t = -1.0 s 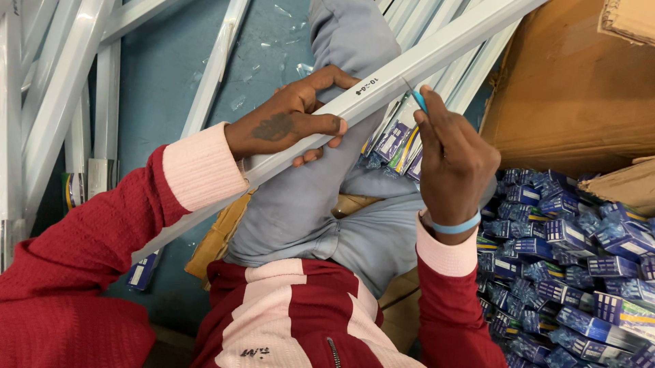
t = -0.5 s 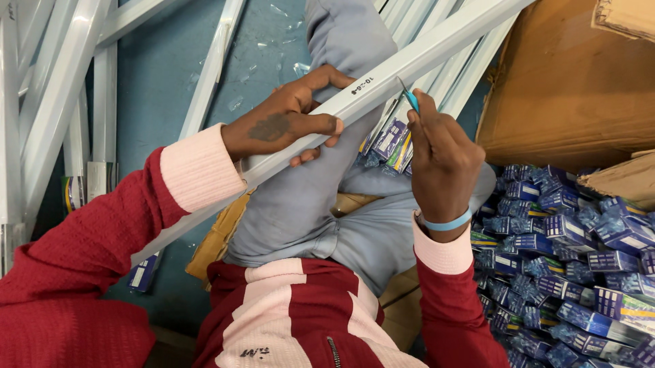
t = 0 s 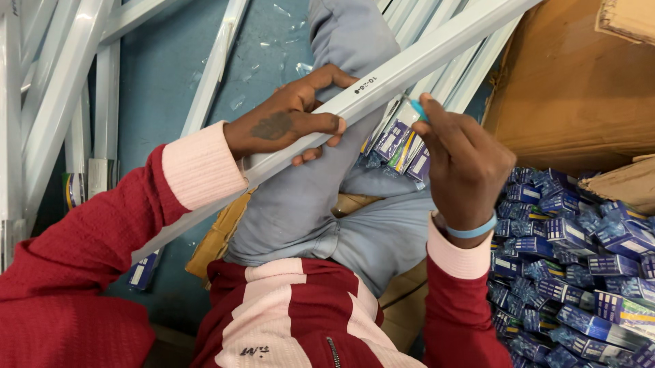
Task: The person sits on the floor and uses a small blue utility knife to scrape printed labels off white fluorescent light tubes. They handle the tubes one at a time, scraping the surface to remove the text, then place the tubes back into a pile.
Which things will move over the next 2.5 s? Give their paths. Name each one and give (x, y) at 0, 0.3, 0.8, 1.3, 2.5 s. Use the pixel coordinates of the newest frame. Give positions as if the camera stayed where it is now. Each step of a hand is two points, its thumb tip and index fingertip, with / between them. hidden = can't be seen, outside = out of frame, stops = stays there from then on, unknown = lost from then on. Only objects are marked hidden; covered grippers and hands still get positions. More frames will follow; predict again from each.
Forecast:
small blue utility knife: (419, 108) (389, 113) (419, 87) (418, 105) (432, 91)
right hand: (416, 121)/(421, 100) (395, 123)/(395, 106) (421, 92)/(426, 85) (421, 110)/(426, 101) (439, 98)/(445, 89)

